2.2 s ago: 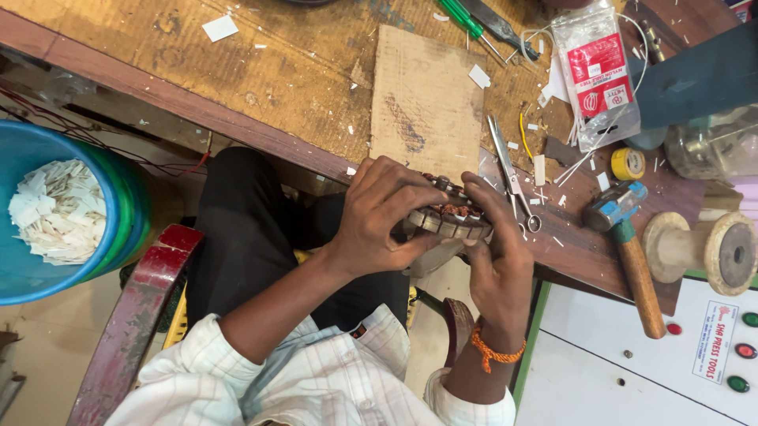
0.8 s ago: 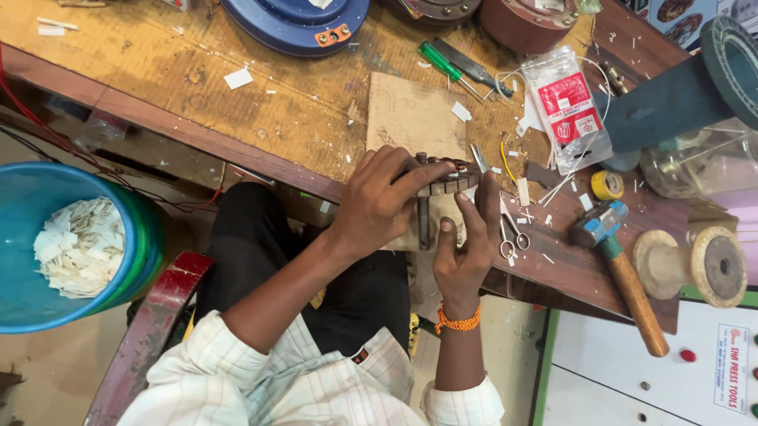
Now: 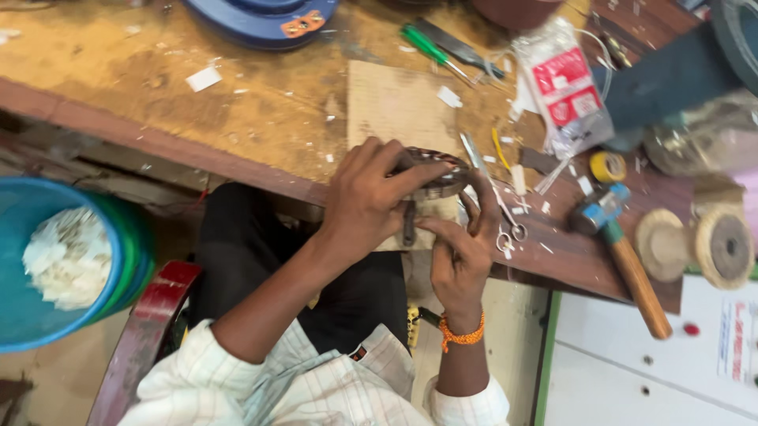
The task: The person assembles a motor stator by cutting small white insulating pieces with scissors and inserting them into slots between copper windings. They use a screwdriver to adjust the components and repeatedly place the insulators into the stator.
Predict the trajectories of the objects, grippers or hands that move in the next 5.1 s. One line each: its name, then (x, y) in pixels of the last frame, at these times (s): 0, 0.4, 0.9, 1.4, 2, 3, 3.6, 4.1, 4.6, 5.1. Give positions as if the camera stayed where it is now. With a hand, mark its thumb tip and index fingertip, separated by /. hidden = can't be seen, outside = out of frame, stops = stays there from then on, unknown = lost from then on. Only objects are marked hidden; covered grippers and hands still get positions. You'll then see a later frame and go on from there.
green-handled screwdriver: (439, 57) (439, 57) (439, 57) (519, 58) (509, 245) (488, 223) (483, 230) (517, 237) (491, 218) (474, 237)
left hand: (411, 197)/(447, 160) (405, 190)/(439, 166) (416, 202)/(440, 160) (417, 201)/(438, 164) (419, 196)/(446, 163) (428, 198)/(452, 163) (426, 201)/(447, 168) (415, 199)/(429, 165) stops
right hand: (443, 235)/(421, 222) (530, 195)/(522, 180) (463, 49)/(461, 38) (511, 78)/(519, 43) (490, 236)/(515, 227) (469, 204)/(492, 208) (462, 218)/(489, 220) (511, 233)/(537, 227) (482, 213)/(504, 205) (464, 229)/(478, 225)

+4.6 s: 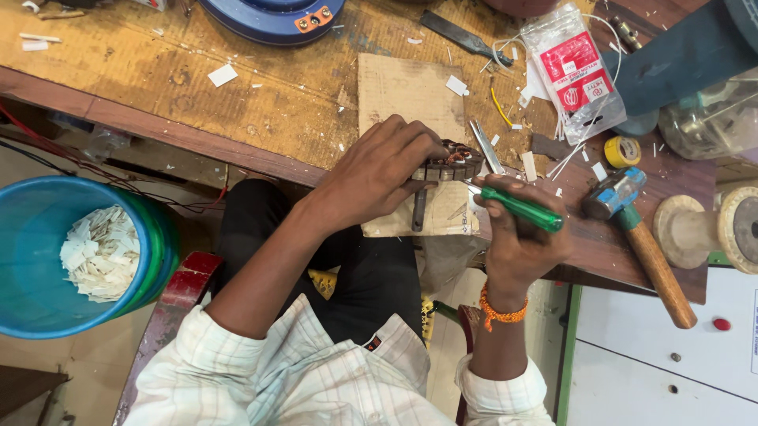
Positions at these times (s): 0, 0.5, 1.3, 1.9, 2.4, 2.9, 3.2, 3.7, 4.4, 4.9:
motor stator with copper windings and shaft: (435, 164) (434, 164) (423, 158) stops
green-handled screwdriver: (500, 199) (483, 218) (524, 111) stops
small white insulating piece: (457, 85) (457, 85) (457, 85) (457, 85) (457, 85) (457, 85) (457, 85) (457, 85) (457, 85) (460, 188)
small white insulating piece: (478, 188) (478, 188) (478, 188) (474, 188) (450, 203) stops
left hand: (424, 188)/(440, 152) (422, 190)/(441, 151) (399, 182)/(428, 100) (385, 177)/(419, 144) (392, 180)/(419, 143) (394, 184)/(419, 139) (407, 192)/(423, 128) (437, 285)/(446, 272) (379, 340)/(391, 321) (377, 328)/(392, 310)
right hand: (491, 197)/(514, 188) (474, 213)/(487, 209) (570, 152)/(573, 131) (481, 197)/(489, 175) (475, 207)/(480, 197) (454, 206)/(461, 195) (478, 208)/(486, 192) (622, 242)/(628, 234) (487, 118)/(490, 115) (521, 153)/(521, 142)

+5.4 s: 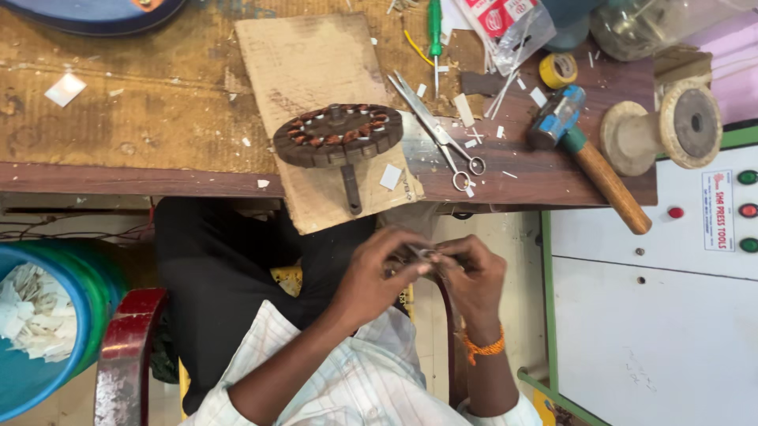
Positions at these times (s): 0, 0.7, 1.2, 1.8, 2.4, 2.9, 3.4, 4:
steel scissors: (438, 135) (456, 178) (455, 260) (445, 269) (439, 264) (439, 266) (443, 267) (551, 246)
small white insulating piece: (422, 253) (407, 268) (432, 243) (433, 244) (428, 240) (428, 243) (434, 249) (420, 256)
left hand: (425, 269)/(423, 242) (411, 264)/(412, 256) (426, 237)/(428, 227) (428, 235)/(426, 232) (423, 230)/(422, 228) (424, 232)/(423, 229) (430, 236)/(426, 237) (424, 258)/(436, 240)
right hand: (434, 252)/(441, 250) (472, 222)/(488, 185) (427, 323)/(417, 282) (439, 356)/(411, 305) (437, 346)/(420, 306) (436, 353)/(420, 313) (439, 350)/(423, 307) (499, 292)/(476, 252)

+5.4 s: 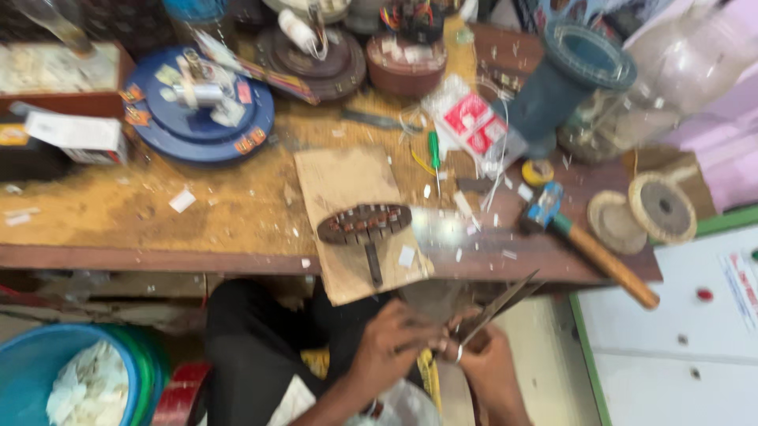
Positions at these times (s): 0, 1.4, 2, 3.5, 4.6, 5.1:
steel scissors: (488, 316) (450, 339) (448, 337) (446, 345) (453, 235) (447, 238)
small white insulating piece: hidden (437, 309) (435, 306) (438, 309) (416, 331) (390, 317)
left hand: (431, 344)/(443, 332) (434, 299)/(432, 296) (432, 296)/(430, 299) (430, 306)/(428, 301) (408, 334)/(409, 322) (383, 317)/(382, 317)
right hand: (440, 345)/(450, 325) outside/(431, 381) (454, 412)/(440, 392) (434, 421)/(428, 383) (478, 259)/(479, 243) (401, 319)/(399, 305)

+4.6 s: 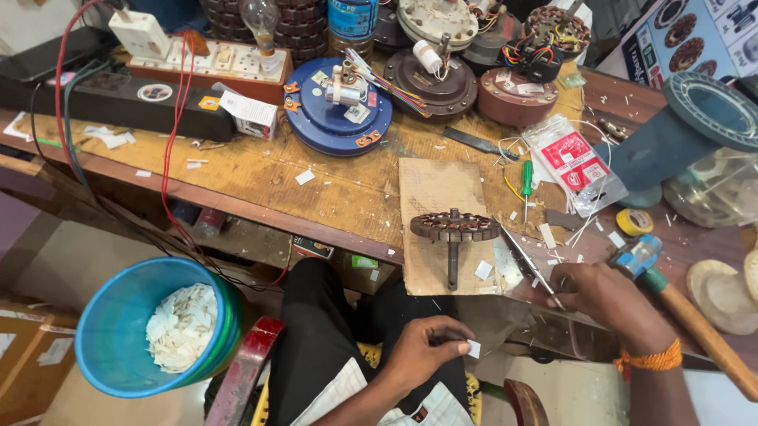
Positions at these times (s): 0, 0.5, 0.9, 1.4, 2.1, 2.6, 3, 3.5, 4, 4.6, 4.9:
small white insulating piece: (473, 349) (451, 327) (457, 332) (442, 321) (457, 311) (459, 321) (460, 328) (463, 323) (471, 324) (469, 319) (475, 328)
left hand: (464, 350)/(467, 339) (445, 325)/(443, 325) (448, 332)/(448, 327) (439, 318)/(438, 319) (454, 325)/(451, 312) (460, 321)/(460, 312) (453, 326)/(451, 322) (461, 325)/(458, 324) (460, 326)/(458, 322) (462, 319)/(462, 310) (464, 338)/(475, 313)
right hand: (551, 296)/(554, 281) (461, 332)/(461, 319) (461, 337)/(464, 328) (450, 326)/(454, 316) (459, 308)/(457, 306) (469, 320)/(471, 306) (462, 329)/(469, 321) (469, 332)/(476, 323) (476, 330)/(475, 319) (468, 327)/(474, 320) (481, 329)/(480, 330)

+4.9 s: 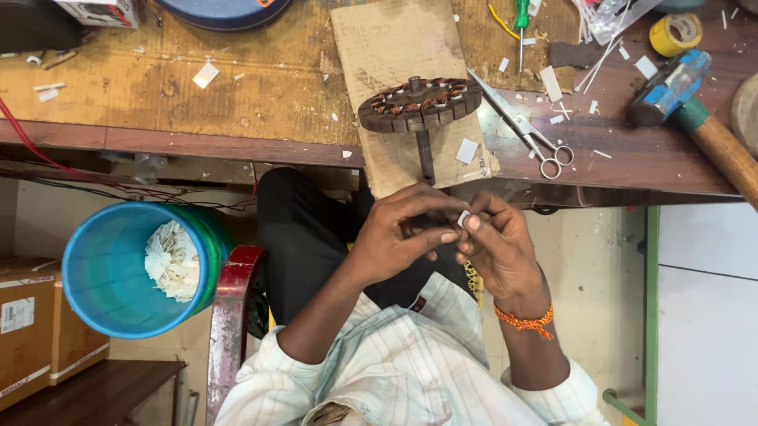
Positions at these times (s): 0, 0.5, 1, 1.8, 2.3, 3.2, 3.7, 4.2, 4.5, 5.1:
motor stator with copper windings and shaft: (420, 105) (420, 105) (424, 104) (426, 104) (423, 109) (434, 108) (431, 111) (443, 111) (444, 111) (449, 109)
small white insulating piece: (463, 219) (459, 228) (455, 191) (447, 123) (445, 130) (459, 102) (457, 113) stops
left hand: (451, 235)/(461, 206) (456, 234)/(451, 227) (414, 127)/(427, 66) (427, 120)/(431, 72) (423, 120)/(435, 74) (435, 119)/(445, 74) (447, 118)/(450, 75) (454, 125)/(450, 99) stops
right hand: (471, 217)/(471, 217) (465, 226)/(463, 228) (525, 183)/(527, 166) (454, 122)/(462, 114) (462, 123)/(467, 120) (476, 106)/(474, 89) (472, 115)/(472, 103) (482, 120)/(473, 110) stops

